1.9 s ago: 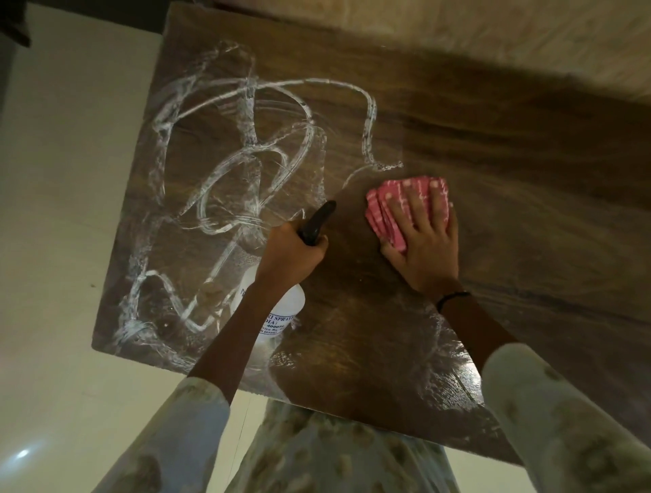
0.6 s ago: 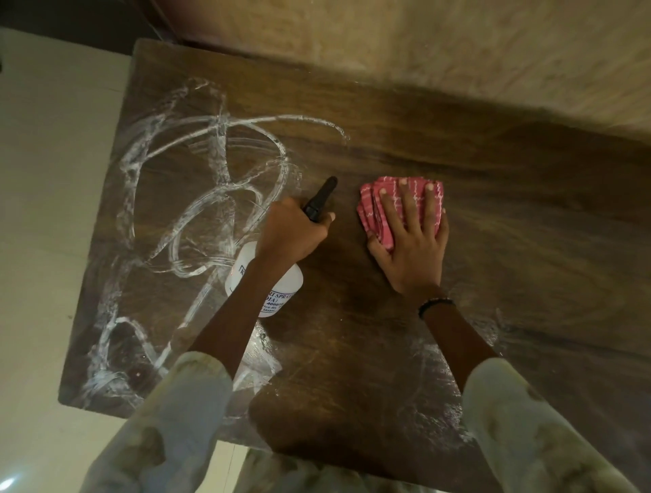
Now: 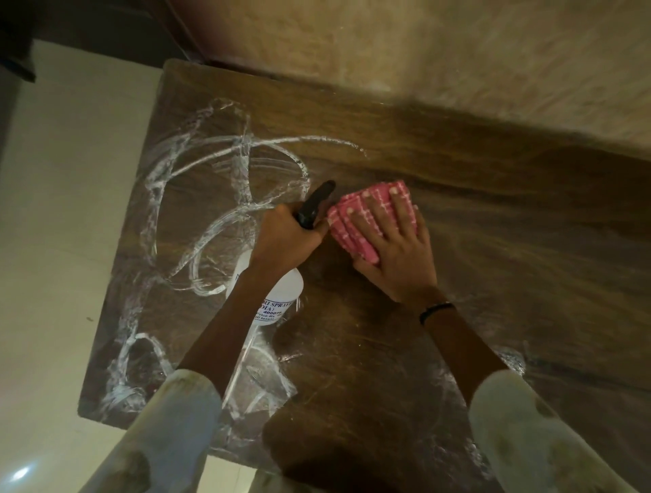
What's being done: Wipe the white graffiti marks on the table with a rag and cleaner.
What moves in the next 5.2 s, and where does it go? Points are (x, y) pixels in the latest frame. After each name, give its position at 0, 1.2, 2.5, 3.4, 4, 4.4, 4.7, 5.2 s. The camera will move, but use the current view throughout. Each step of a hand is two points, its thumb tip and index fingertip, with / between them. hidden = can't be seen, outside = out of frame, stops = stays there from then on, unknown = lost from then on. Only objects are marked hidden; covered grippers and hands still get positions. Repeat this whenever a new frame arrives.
white spray bottle with black nozzle: (279, 284) (292, 228) (197, 236) (155, 231) (153, 228) (146, 210) (143, 212) (130, 212)
red checked rag: (370, 219) (414, 135) (320, 160) (230, 132) (221, 121) (240, 116) (220, 104) (165, 83)
left hand: (331, 219)/(320, 226) (342, 164)/(338, 166) (230, 167)/(226, 171) (187, 157)/(182, 165) (183, 154)/(173, 163) (167, 129)/(155, 139) (161, 130)/(152, 137) (151, 129)/(149, 148)
right hand: (351, 257)/(358, 210) (383, 162)/(400, 119) (298, 192)/(306, 149) (216, 168)/(215, 127) (215, 160)/(206, 120) (234, 156)/(224, 110) (208, 142)/(205, 97) (162, 121)/(144, 81)

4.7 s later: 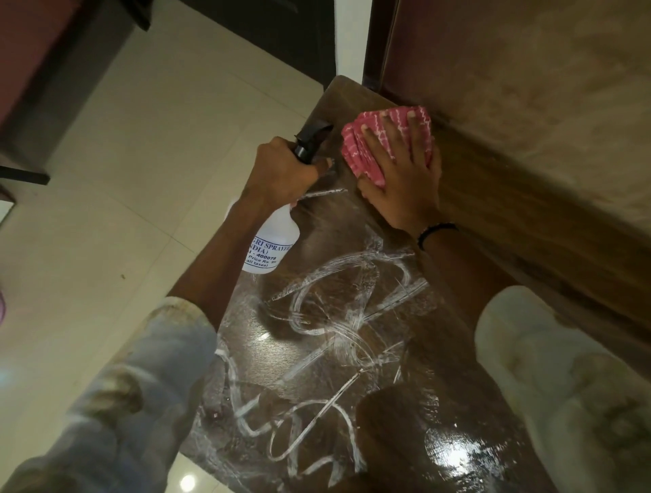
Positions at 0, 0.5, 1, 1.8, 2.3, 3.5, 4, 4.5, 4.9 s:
white spray bottle with black nozzle: (273, 230) (269, 232) (265, 236) (268, 328) (283, 340) (286, 369) (284, 364) (254, 346) (233, 325)
red checked rag: (387, 142) (335, 102) (321, 106) (464, 221) (476, 251) (404, 279) (442, 283) (438, 274) (353, 235)
left hand: (329, 157)/(307, 155) (329, 158)/(310, 171) (312, 156)/(300, 160) (355, 291)/(344, 283) (392, 333)/(367, 318) (362, 315)/(346, 323) (352, 303)/(328, 297) (331, 285)/(305, 275) (300, 272)/(285, 262)
right hand: (358, 176)/(371, 129) (316, 138)/(313, 93) (302, 138)/(308, 109) (428, 252)/(454, 207) (437, 277)/(465, 233) (382, 318)/(387, 270) (416, 321)/(423, 264) (406, 308)/(417, 263) (317, 271)/(331, 234)

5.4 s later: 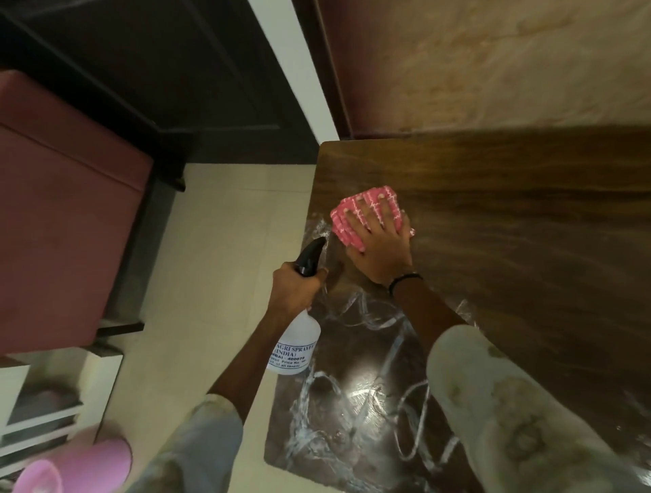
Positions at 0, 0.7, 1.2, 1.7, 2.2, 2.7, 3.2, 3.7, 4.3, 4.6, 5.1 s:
white spray bottle with black nozzle: (296, 334) (281, 336) (312, 358) (362, 424) (367, 444) (363, 466) outside outside outside outside outside
red checked rag: (366, 215) (325, 223) (441, 238) (493, 282) (438, 298) (455, 310) (469, 354) (485, 435) (485, 480) (449, 428) (412, 394)
left hand: (322, 272)/(314, 273) (309, 279)/(305, 284) (353, 299)/(348, 300) (422, 364)/(414, 352) (420, 377)/(412, 375) (410, 396)/(400, 396) (420, 441)/(415, 445) (409, 467)/(399, 471) outside/(373, 492) outside (321, 483)/(310, 474)
right hand: (348, 249)/(351, 222) (315, 252)/(312, 231) (427, 269)/(427, 236) (477, 317)/(477, 276) (423, 337)/(418, 298) (440, 350)/(437, 310) (465, 400)/(452, 352) outside/(469, 436) outside/(468, 481) (440, 478)/(432, 420) (397, 431)/(398, 373)

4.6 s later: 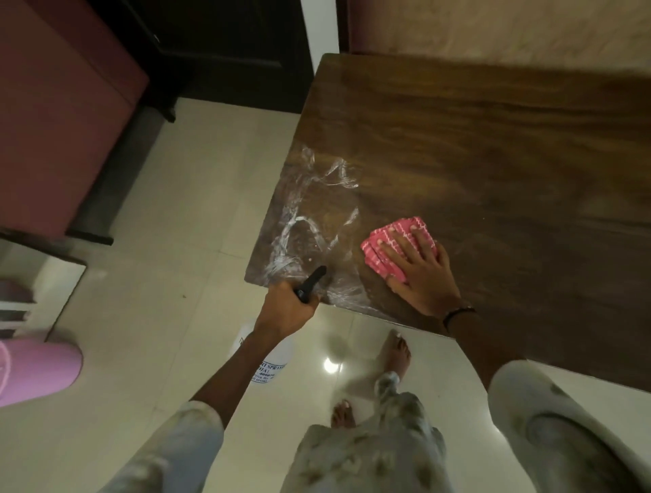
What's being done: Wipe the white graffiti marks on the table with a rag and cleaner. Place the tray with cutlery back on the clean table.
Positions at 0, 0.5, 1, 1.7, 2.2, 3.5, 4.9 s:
white spray bottle with black nozzle: (271, 352) (257, 327) (259, 293) (246, 289) (248, 299) (242, 248) hidden
red checked rag: (398, 247) (374, 220) (309, 226) (290, 180) (321, 263) (307, 252) hidden
left hand: (314, 296)/(309, 306) (295, 273)/(286, 276) (290, 236)/(277, 237) (266, 229)/(259, 223) (275, 236)/(269, 245) (248, 221)/(228, 202) unknown
right hand: (387, 278)/(386, 249) (360, 243)/(365, 213) (299, 259)/(292, 231) (280, 204)/(274, 178) (320, 294)/(312, 264) (285, 271)/(294, 234) unknown

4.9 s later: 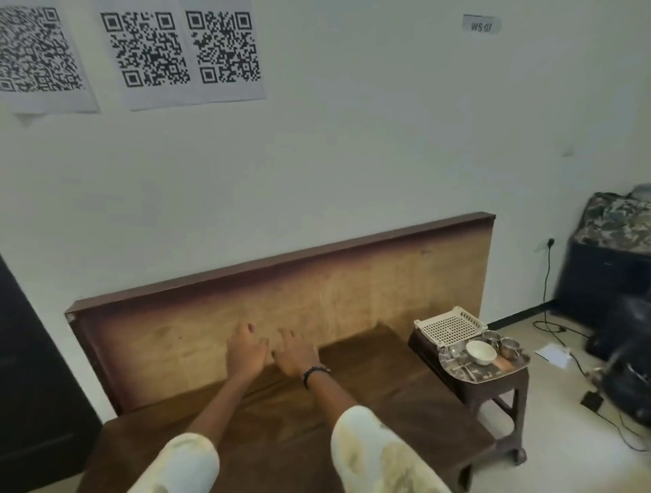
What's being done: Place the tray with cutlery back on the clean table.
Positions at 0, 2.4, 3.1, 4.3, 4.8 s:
brick-patterned tray with bowl, cups and spoon: (483, 359) (482, 365) (480, 355) (352, 387) (302, 415)
left hand: (262, 339)/(253, 330) (454, 369)/(456, 373) (451, 367)/(445, 371) (298, 434)/(291, 446) (243, 463)/(242, 455)
right hand: (274, 352)/(281, 328) (519, 346)/(516, 349) (515, 338)/(510, 338) (389, 363)/(385, 365) (351, 394)/(350, 396)

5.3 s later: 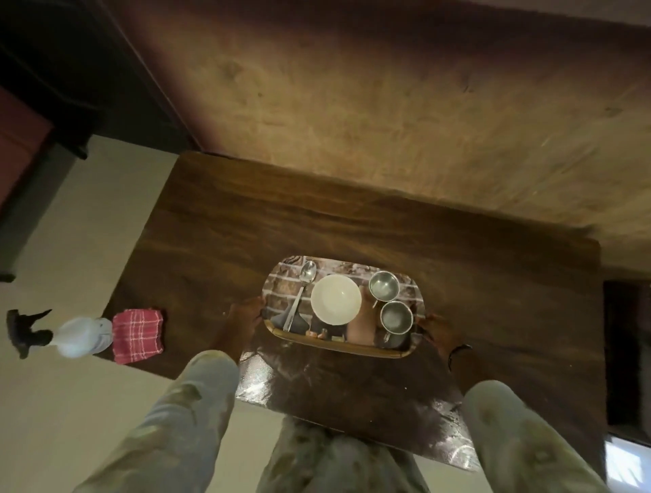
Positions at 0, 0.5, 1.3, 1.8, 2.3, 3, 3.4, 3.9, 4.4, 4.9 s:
white spray bottle with black nozzle: (75, 336) (75, 336) (75, 336) (75, 336) (75, 336) (75, 336) (75, 336) (80, 334) (100, 342) (231, 386)
red checked rag: (137, 334) (137, 334) (137, 334) (137, 334) (137, 334) (137, 334) (137, 334) (136, 334) (152, 338) (301, 401)
brick-patterned tray with bowl, cups and spoon: (344, 306) (339, 292) stops
right hand: (416, 325)/(411, 322) (405, 314)/(400, 312) (405, 313)/(403, 310) (405, 307)/(402, 304) (370, 296)/(367, 290) (173, 352)/(164, 351) (138, 343)/(148, 342) (123, 333)/(154, 327) (140, 337)/(155, 332) (301, 407)/(305, 384)

